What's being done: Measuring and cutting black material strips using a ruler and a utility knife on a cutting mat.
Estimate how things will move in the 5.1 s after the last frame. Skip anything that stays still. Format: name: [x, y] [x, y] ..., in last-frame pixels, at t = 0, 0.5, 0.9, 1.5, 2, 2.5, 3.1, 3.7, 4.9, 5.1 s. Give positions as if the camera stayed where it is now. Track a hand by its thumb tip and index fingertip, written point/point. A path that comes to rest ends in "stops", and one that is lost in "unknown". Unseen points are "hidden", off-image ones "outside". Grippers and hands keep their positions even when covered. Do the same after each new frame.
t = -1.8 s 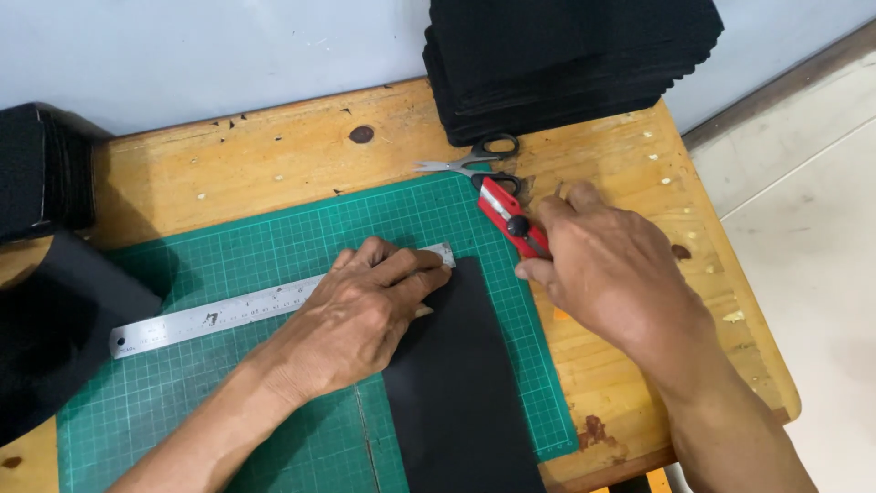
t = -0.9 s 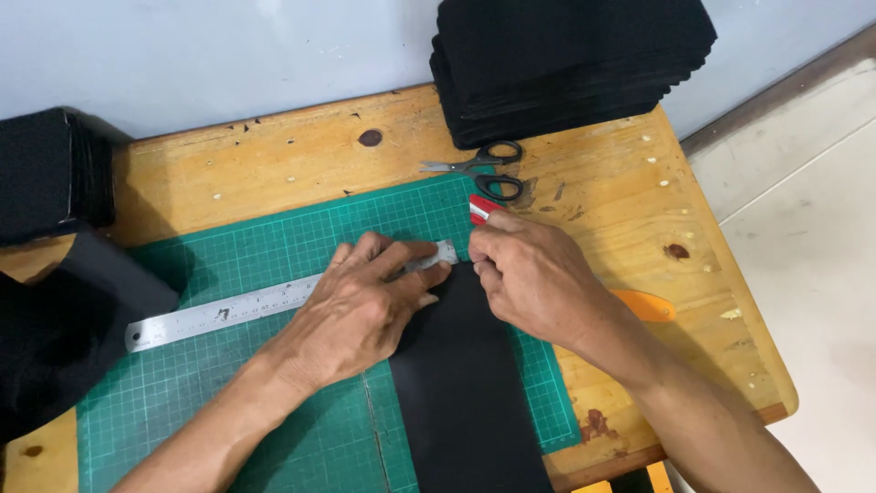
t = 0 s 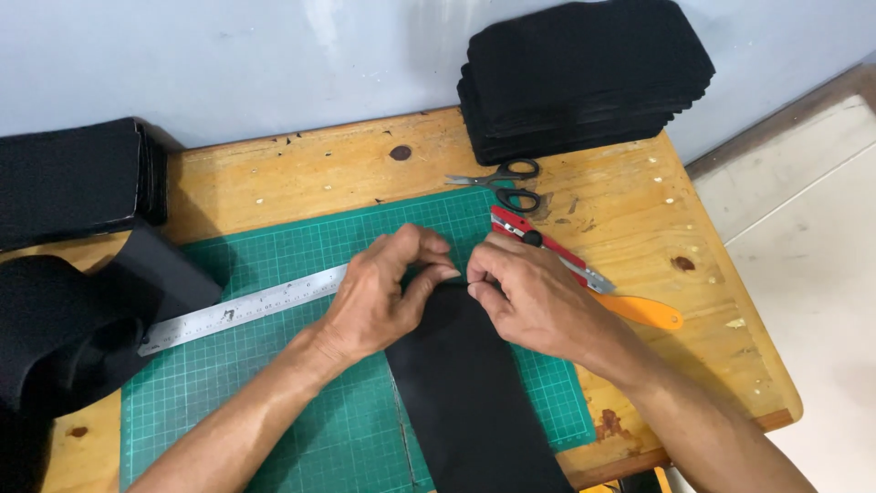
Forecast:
steel ruler: [293, 293] [293, 293] [293, 293] [293, 293] [257, 307] [354, 278] [359, 296] [445, 341] [453, 334] [454, 334]
wide black fabric piece: [468, 390] [468, 387] [465, 379] [425, 369] [485, 340] [484, 348] [472, 355] [476, 356] [432, 335] [438, 325]
left hand: [452, 271]/[447, 250] [379, 219]/[380, 213] [414, 275]/[429, 258] [382, 247]/[395, 232] [371, 278]/[370, 246] [363, 283]/[357, 251] [343, 210]/[340, 195] [437, 299]/[438, 248] [424, 274]/[424, 246] [444, 328]/[431, 245]
right hand: [475, 287]/[483, 290] [484, 275]/[491, 274] [474, 258]/[470, 248] [442, 241]/[442, 232] [512, 219]/[506, 212] [508, 225]/[507, 213] [483, 234]/[478, 226] [465, 229]/[464, 221] [444, 300]/[450, 272] [479, 306]/[480, 287]

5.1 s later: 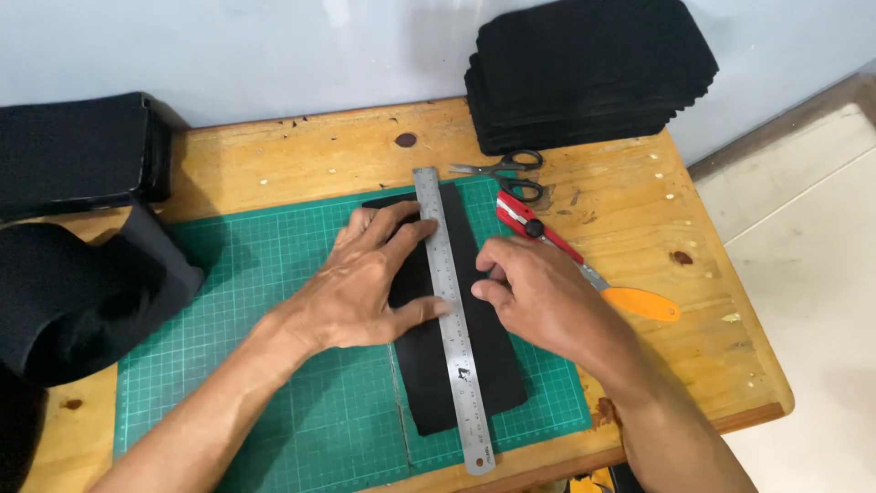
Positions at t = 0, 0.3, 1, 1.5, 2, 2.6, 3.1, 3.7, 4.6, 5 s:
steel ruler: [453, 318] [462, 308] [463, 297] [465, 295] [472, 300] [471, 314] [472, 310] stops
left hand: [443, 310]/[433, 228] [461, 337]/[439, 226] [486, 371]/[439, 226] [491, 370]/[441, 226] [484, 328]/[445, 226] [469, 328]/[443, 236] [471, 328]/[444, 234] [467, 330]/[447, 238] [465, 333]/[441, 247] [473, 348]/[449, 233]
right hand: [478, 291]/[480, 271] [480, 319]/[483, 285] [528, 409]/[498, 366] [523, 375]/[527, 386] [516, 373]/[526, 377] [462, 207]/[457, 188] [459, 200]/[446, 182] stops

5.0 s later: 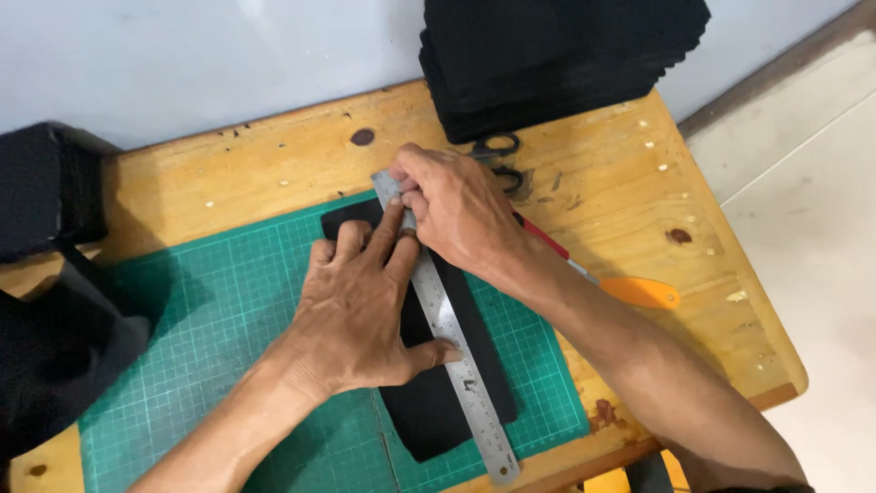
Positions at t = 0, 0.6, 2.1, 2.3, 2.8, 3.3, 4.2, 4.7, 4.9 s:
red utility knife: [542, 238] [542, 238] [542, 238] [542, 238] [542, 238] [542, 238] [497, 214] [545, 204] [680, 239]
left hand: [456, 361]/[418, 237] [471, 374]/[417, 237] [479, 385]/[420, 232] [481, 385]/[420, 232] [475, 387]/[421, 236] [475, 389]/[420, 237] [473, 390]/[418, 273] [472, 374]/[420, 272] [471, 376]/[418, 274]
right hand: [421, 197]/[402, 183] [513, 398]/[527, 414] [493, 409]/[504, 404] [506, 394]/[508, 402] [449, 269]/[456, 270] [414, 200]/[396, 188] [507, 241]/[517, 224] [548, 242]/[546, 167] [638, 272]/[688, 230]

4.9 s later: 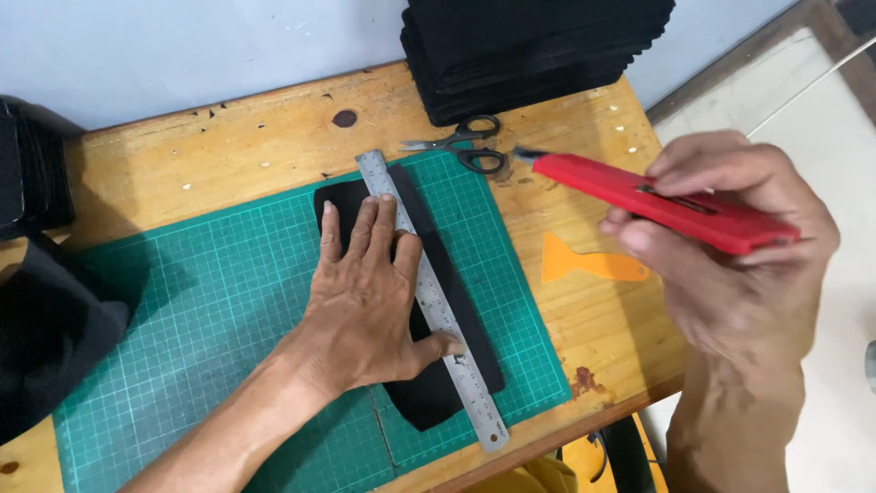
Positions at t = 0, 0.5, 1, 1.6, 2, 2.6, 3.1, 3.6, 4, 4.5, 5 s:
red utility knife: [660, 203] [616, 253] [456, 227] [435, 212] [417, 210] [405, 205] [438, 256] [465, 316] [489, 353] [510, 400] [507, 393]
left hand: [461, 350]/[407, 253] [461, 356]/[409, 253] [456, 357]/[408, 253] [459, 356]/[410, 252] [456, 356]/[410, 247] [456, 357]/[412, 234] [460, 353]/[422, 218] [456, 355]/[410, 246] [459, 352]/[410, 241] [464, 351]/[409, 236] [462, 351]/[410, 234]
right hand: [622, 235]/[667, 193] [629, 301]/[600, 249] [452, 252]/[441, 198] [432, 226]/[421, 178] [429, 264]/[409, 177] [432, 261]/[403, 182] [455, 294]/[421, 213] [486, 354]/[448, 274] [506, 400]/[467, 307] [530, 448]/[489, 357] [547, 487]/[503, 382]

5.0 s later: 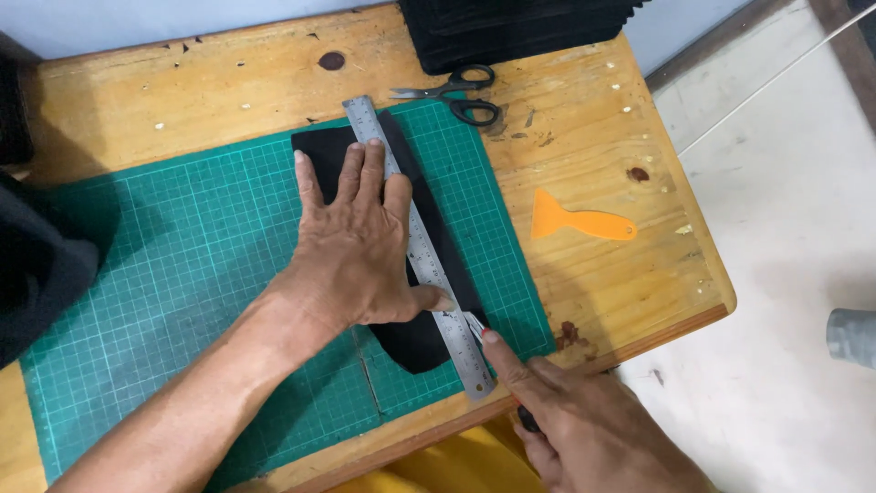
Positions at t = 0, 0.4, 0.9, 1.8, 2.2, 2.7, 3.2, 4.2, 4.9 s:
red utility knife: [493, 345] [498, 368] [505, 253] [411, 166] [410, 186] [487, 329] [502, 350] [544, 234] [544, 234]
narrow black fabric strip: hidden hidden hidden hidden hidden [452, 272] [452, 272] [436, 300] [606, 187]
left hand: [448, 305]/[397, 185] [451, 304]/[398, 182] [451, 308]/[398, 180] [447, 306]/[398, 200] [449, 307]/[401, 173] [447, 306]/[397, 186] [449, 307]/[397, 182] [407, 302]/[393, 211] [450, 309]/[396, 172]
right hand: [529, 433]/[489, 333] [539, 463]/[502, 373] [485, 298]/[486, 196] [419, 206]/[393, 119] [440, 229]/[403, 141] [508, 365]/[464, 275] [546, 426]/[496, 333] [447, 282]/[432, 283] [610, 216]/[623, 226]

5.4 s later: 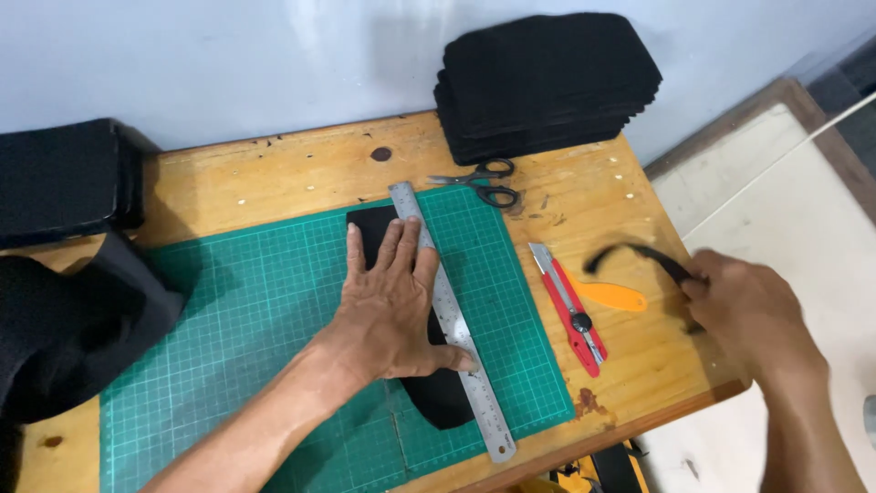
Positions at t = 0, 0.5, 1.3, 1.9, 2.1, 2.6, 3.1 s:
steel ruler: [452, 320] [450, 315] [424, 254] [440, 259] stops
wide black fabric piece: [435, 329] [406, 312] [299, 237] [312, 244] [320, 240] [290, 197] [285, 198]
left hand: [476, 367]/[434, 241] [396, 273]/[354, 211] [248, 189]/[238, 174] [266, 193]/[254, 169] [280, 209]/[266, 174] [255, 192]/[224, 145] [247, 191]/[211, 150]

